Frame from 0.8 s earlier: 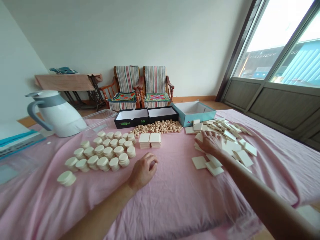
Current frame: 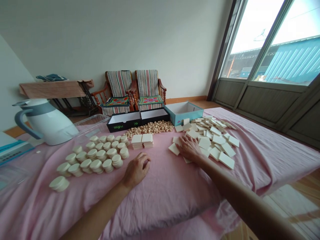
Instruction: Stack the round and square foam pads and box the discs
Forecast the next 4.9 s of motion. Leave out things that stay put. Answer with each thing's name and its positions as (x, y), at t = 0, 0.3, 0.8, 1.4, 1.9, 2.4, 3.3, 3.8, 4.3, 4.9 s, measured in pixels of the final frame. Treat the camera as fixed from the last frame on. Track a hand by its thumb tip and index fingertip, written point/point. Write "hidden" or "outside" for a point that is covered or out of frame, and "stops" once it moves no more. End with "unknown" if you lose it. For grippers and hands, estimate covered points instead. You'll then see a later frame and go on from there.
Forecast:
left hand: (147, 163)/(151, 162) (147, 163)/(152, 162) (148, 163)/(152, 162) (147, 162)/(151, 163) (172, 154)/(174, 152) (222, 151)/(218, 139) (180, 155)/(184, 148) (170, 158)/(172, 152) (171, 158)/(175, 153) (172, 159)/(174, 149)
right hand: (176, 143)/(179, 139) (176, 144)/(179, 141) (177, 143)/(179, 141) (178, 144)/(179, 141) (205, 113)/(209, 114) unknown

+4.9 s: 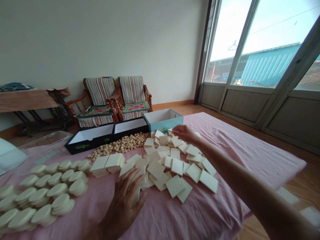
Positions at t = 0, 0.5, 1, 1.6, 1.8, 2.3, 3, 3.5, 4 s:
right hand: (172, 133)/(172, 133) (182, 133)/(186, 128) (180, 137)/(183, 136) (179, 141)/(181, 139) (179, 138)/(180, 137) (164, 136)/(165, 134) (206, 154)/(193, 144) (201, 153)/(195, 147) unknown

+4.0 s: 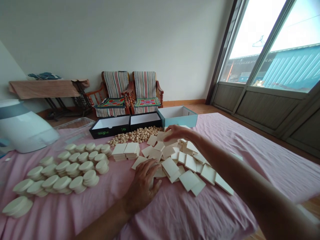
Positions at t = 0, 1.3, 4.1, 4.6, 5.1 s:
square white foam pad: hidden hidden (145, 187) (145, 188) (116, 198)
left hand: (158, 180)/(162, 167) (158, 178)/(162, 168) (146, 185)/(144, 174) (145, 202)/(149, 177) (114, 209)/(119, 190)

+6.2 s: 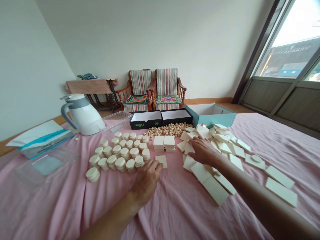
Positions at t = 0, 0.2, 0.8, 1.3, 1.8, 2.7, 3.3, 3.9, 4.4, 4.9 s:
square white foam pad: hidden hidden (181, 158) (174, 161) (172, 160) (161, 160) (160, 160) hidden hidden hidden
square white foam pad: hidden hidden hidden hidden hidden (188, 162) (187, 162) (158, 160) (159, 157) (159, 157)
left hand: (158, 171)/(163, 172) (155, 170)/(162, 170) (159, 169)/(163, 169) (156, 169)/(160, 173) (154, 170)/(158, 166) (155, 168)/(160, 163) (155, 167)/(158, 162) stops
right hand: (191, 152)/(189, 146) (189, 155)/(190, 148) (186, 156)/(181, 150) (178, 159)/(178, 154) (172, 165)/(173, 157) (169, 166)/(165, 160) (192, 155)/(193, 149) (165, 157)/(165, 159) (169, 160)/(165, 161) (186, 165)/(180, 159)

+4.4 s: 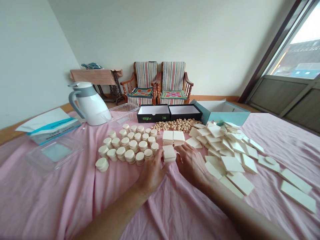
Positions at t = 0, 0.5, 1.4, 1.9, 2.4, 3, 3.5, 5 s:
square white foam pad: hidden (198, 158) (197, 156) (168, 150) (168, 150) (169, 151) (169, 151) hidden
square white foam pad: hidden hidden hidden hidden (199, 157) (199, 157) (199, 157) (169, 151)
left hand: (168, 162)/(168, 156) (166, 160)/(168, 154) (171, 171)/(170, 179) (163, 164)/(163, 165) (160, 166)/(164, 151) (162, 164)/(161, 148) (160, 165)/(159, 147) (158, 160)/(156, 146)
right hand: (179, 155)/(175, 155) (197, 161)/(191, 155) (201, 166)/(194, 152) (175, 152)/(172, 147) (180, 158)/(175, 150) (181, 163)/(175, 152) (182, 166)/(176, 160) (178, 152)/(173, 144)

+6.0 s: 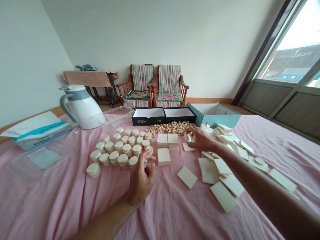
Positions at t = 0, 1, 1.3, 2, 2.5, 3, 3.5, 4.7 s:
right hand: (188, 142)/(185, 133) (182, 147)/(186, 145) (184, 156)/(185, 147) (195, 139)/(189, 132) (207, 140)/(203, 132) (188, 151)/(179, 140) (183, 151)/(180, 140) (195, 134)/(194, 126)

